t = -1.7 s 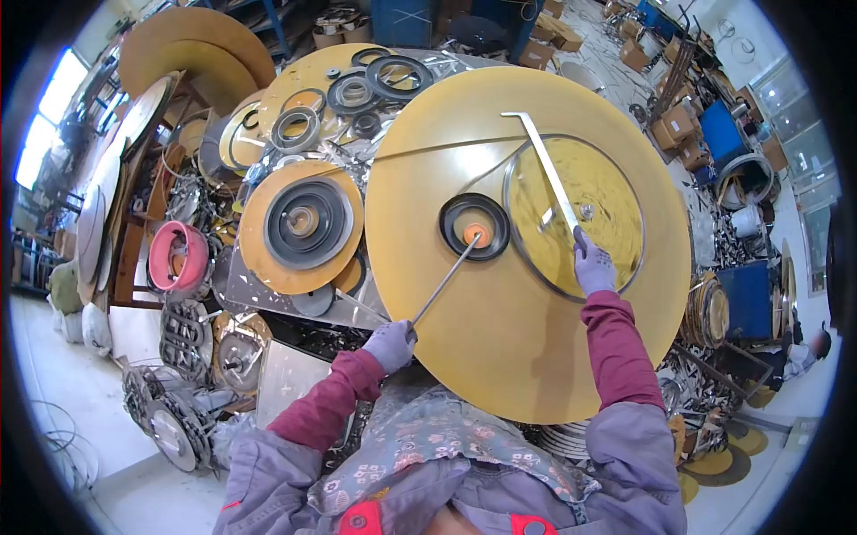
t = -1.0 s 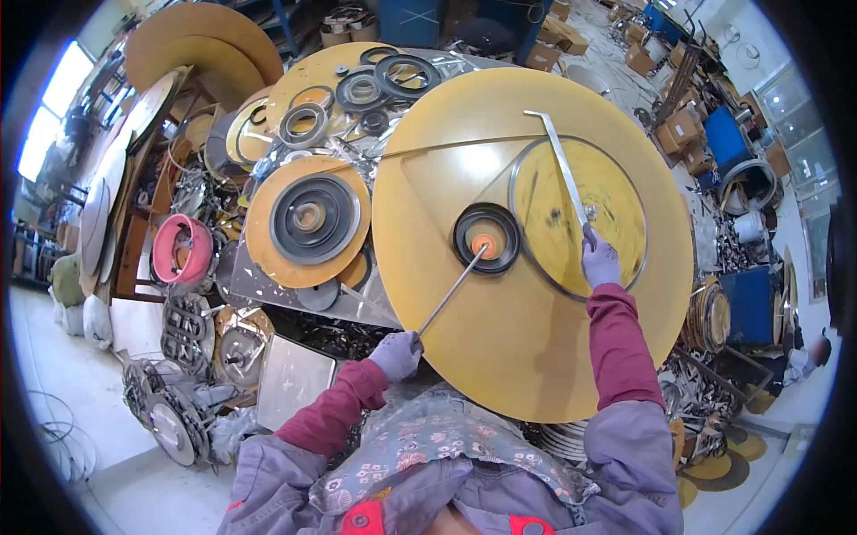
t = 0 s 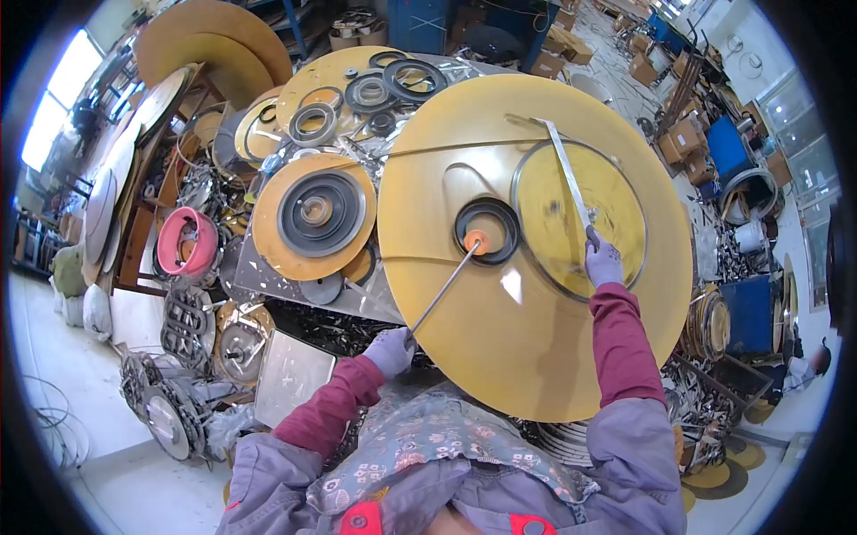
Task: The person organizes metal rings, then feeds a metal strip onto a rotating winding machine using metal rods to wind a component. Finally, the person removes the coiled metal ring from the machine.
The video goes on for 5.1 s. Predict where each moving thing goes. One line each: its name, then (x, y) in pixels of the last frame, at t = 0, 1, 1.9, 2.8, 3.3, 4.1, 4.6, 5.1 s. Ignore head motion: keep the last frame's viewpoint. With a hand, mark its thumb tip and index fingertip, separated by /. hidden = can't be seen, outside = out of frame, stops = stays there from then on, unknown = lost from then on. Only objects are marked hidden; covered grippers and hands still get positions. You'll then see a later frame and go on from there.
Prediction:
hooked round metal rod: (443, 290) (452, 300) (439, 302) (432, 309) (458, 330) (450, 323) (435, 315) (419, 315)
flat L-shaped metal bar: (570, 178) (571, 174) (571, 175) (559, 136) (281, 143) (580, 118) (697, 221) (690, 325)
dark coiled metal ring: (486, 230) (489, 235) (475, 237) (466, 242) (464, 268) (487, 262) (469, 253) (461, 257)
small orange roller: (477, 242) (490, 254) (473, 255) (468, 260) (476, 269) (488, 282) (477, 272) (464, 275)
left hand: (414, 343)/(411, 345) (417, 348)/(416, 347) (410, 356)/(409, 359) (403, 365)/(401, 369) (428, 386)/(426, 379) (407, 377)/(399, 376) (398, 364)/(389, 366) (377, 364)/(373, 363)
right hand: (591, 244)/(593, 231) (590, 238)/(592, 226) (585, 238)/(587, 225) (593, 217)/(596, 197) (341, 147)/(333, 141) (627, 166)/(634, 155) (698, 276)/(707, 267) (700, 387)/(706, 378)

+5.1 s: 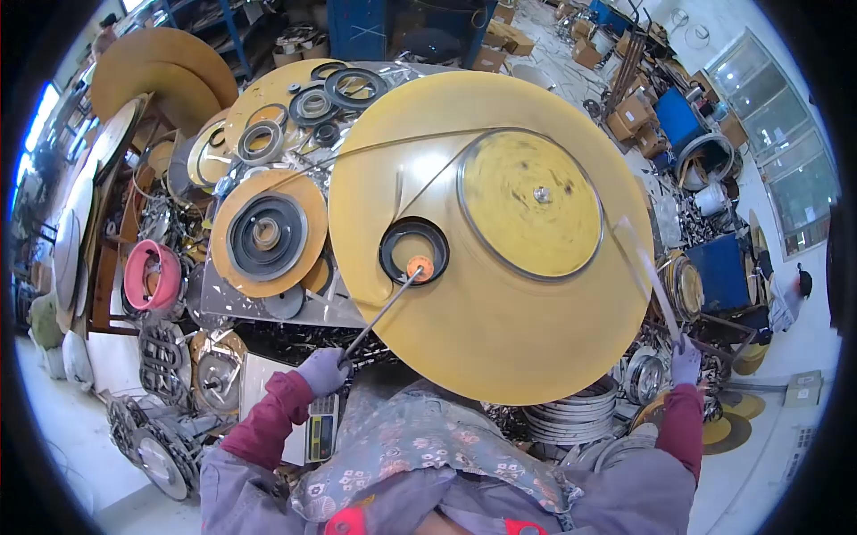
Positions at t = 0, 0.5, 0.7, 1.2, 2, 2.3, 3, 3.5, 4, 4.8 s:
hooked round metal rod: (380, 314) (381, 309) (375, 304) (421, 293) (400, 267) (402, 279) (374, 299) (374, 302) (375, 305) (408, 358)
flat L-shaped metal bar: (657, 288) (570, 311) (519, 225) (512, 160) (517, 161) (497, 159) (496, 203) (502, 203) (506, 203) (668, 237)
dark coiled metal ring: (414, 251) (418, 249) (405, 241) (439, 235) (432, 203) (434, 215) (401, 228) (409, 236) (396, 239) (426, 311)
small orange roller: (419, 269) (417, 266) (407, 259) (451, 248) (426, 216) (430, 231) (397, 244) (400, 247) (401, 252) (447, 309)
left hand: (347, 368)/(343, 368) (348, 362)/(343, 363) (347, 358)/(340, 360) (394, 347)/(389, 349) (379, 324)/(375, 328) (379, 334)/(374, 339) (354, 354)/(350, 358) (352, 359)/(348, 363) (354, 366)/(349, 370) (373, 404)/(366, 407)
right hand: (678, 346)/(683, 336) (627, 390)/(633, 372) (575, 304)/(579, 285) (534, 216)/(536, 205) (539, 220)/(542, 208) (526, 217)/(527, 203) (573, 273)/(568, 247) (677, 307)/(687, 296) (584, 261)/(577, 235) (681, 298)/(688, 284)

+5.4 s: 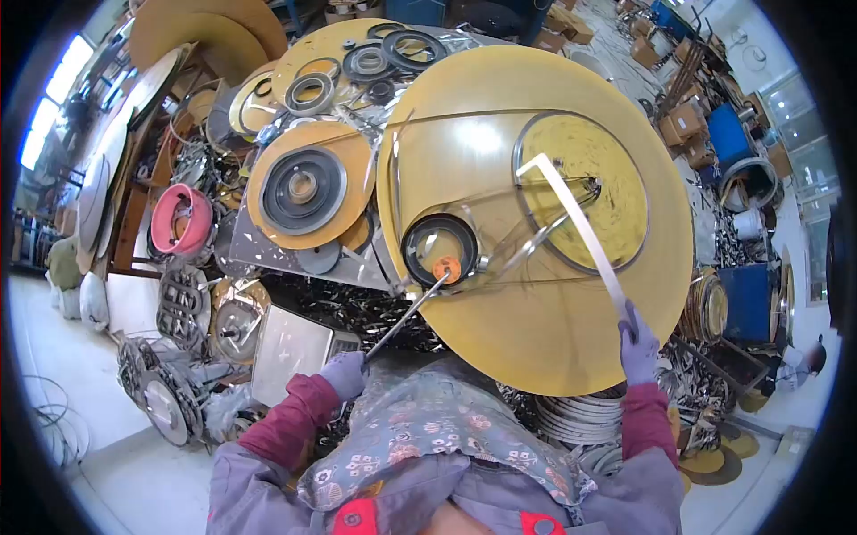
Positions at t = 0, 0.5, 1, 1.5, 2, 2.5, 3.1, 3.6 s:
hooked round metal rod: (406, 316) (441, 378) (422, 304) (381, 261) (387, 281) (418, 197) (419, 191) (349, 159)
flat L-shaped metal bar: (587, 234) (684, 403) (678, 293) (680, 289) (662, 306) (626, 267) stops
dark coiled metal ring: (439, 250) (517, 353) (466, 256) (412, 213) (425, 232) (433, 253) (428, 246) (391, 228)
small orange roller: (447, 270) (503, 363) (474, 266) (426, 220) (439, 233) stops
tangled shiny metal strip: (509, 261) (613, 349) (473, 242) (473, 242) (473, 242) (469, 250) (485, 242) (499, 264)
left hand: (366, 370)/(360, 371) (381, 398)/(378, 393) (374, 348)/(367, 346) (342, 326)/(337, 335) (355, 337)/(351, 334) (418, 265)/(394, 247) (399, 242)/(388, 233) (362, 231)/(359, 224)
right hand: (626, 327)/(632, 306) (683, 469)/(694, 453) (671, 369)/(687, 356) (660, 349)/(670, 349) (622, 358)/(626, 364) (485, 238)/(504, 209) (556, 206)/(553, 209) (559, 289)/(561, 258)

